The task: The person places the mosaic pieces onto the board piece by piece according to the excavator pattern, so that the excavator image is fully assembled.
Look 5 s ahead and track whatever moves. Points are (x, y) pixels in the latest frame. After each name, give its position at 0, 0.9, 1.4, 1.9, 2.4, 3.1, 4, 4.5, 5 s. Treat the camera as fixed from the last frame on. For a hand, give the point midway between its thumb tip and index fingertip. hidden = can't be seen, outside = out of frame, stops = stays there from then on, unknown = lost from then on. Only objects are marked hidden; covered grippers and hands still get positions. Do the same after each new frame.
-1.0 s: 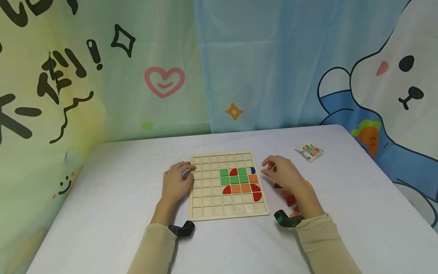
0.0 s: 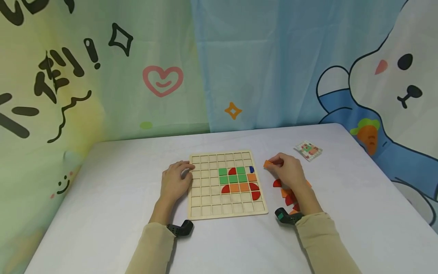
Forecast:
orange square tile: (268, 164) (246, 196) stops
orange square tile: (306, 184) (306, 184) (306, 184) (306, 184) (306, 183) (306, 182) (261, 180) (237, 196) (236, 197)
right hand: (271, 164) (252, 191) (251, 192) (258, 187) (300, 179) (306, 182) (267, 178) (244, 192) (242, 194)

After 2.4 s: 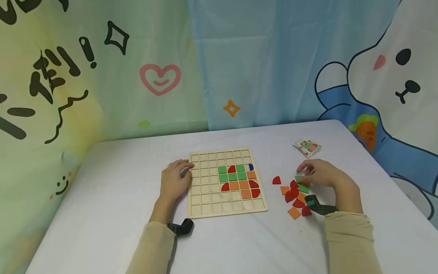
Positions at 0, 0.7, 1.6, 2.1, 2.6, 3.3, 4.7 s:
orange square tile: (305, 180) (305, 179) (260, 177) (237, 194) stops
red quarter-circle tile: (276, 180) (276, 180) (276, 180) (276, 180) (276, 180) (276, 181) (230, 191)
right hand: (299, 176) (305, 179) (266, 175) (243, 190) (242, 192) (276, 176) (233, 186)

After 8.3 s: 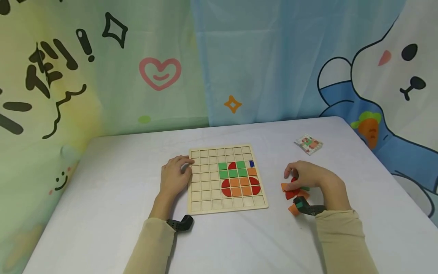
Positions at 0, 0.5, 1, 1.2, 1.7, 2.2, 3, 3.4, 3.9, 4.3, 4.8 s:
orange square tile: (285, 186) (276, 175) (269, 168) (268, 164) (236, 162) (213, 167) stops
red quarter-circle tile: (294, 182) (294, 182) (294, 182) (294, 182) (294, 182) (294, 182) (294, 182) (294, 182) (294, 182) (294, 181) (276, 166)
right hand: (286, 181) (279, 174) (271, 168) (268, 164) (237, 161) (216, 166) (217, 168) (249, 165) (297, 180) (299, 180) (281, 164)

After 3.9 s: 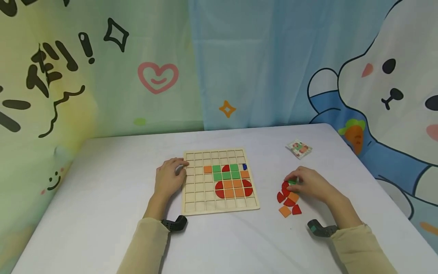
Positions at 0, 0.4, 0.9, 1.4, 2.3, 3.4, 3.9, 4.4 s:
red quarter-circle tile: (285, 185) (285, 184) (268, 169) (225, 153) (216, 162) stops
right hand: (288, 183) (289, 183) (273, 167) (232, 151) (223, 157) (224, 159) (275, 156) (290, 174)

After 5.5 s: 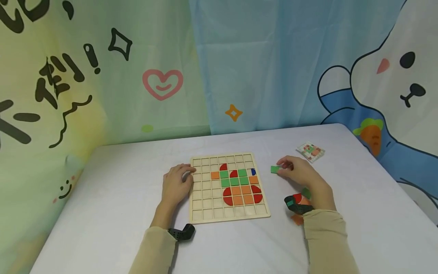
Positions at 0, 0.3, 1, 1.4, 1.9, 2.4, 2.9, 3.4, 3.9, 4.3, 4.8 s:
orange square tile: hidden hidden (301, 199) (284, 174) (285, 171) (253, 161) (232, 162) (231, 164) stops
red quarter-circle tile: (298, 198) (298, 198) (292, 192) (276, 175) (276, 175) (276, 175) (276, 175) (276, 175) (276, 175) hidden hidden
right hand: (282, 170) (293, 180) (293, 179) (286, 168) (289, 170) (259, 161) (239, 159) (237, 161) (237, 163) (256, 161) (281, 172)

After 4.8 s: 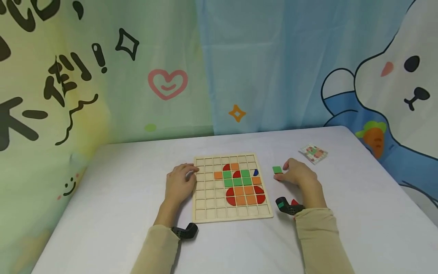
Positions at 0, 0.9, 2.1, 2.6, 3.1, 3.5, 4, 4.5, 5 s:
green square tile: (277, 170) (277, 170) (277, 170) (277, 170) (277, 170) (276, 168) (250, 155) (217, 170) (209, 175)
red quarter-circle tile: hidden (287, 164) (243, 166) stops
right hand: (284, 173) (288, 163) (248, 162) (249, 163) (276, 163) (280, 168) (256, 156) (224, 167) (215, 171)

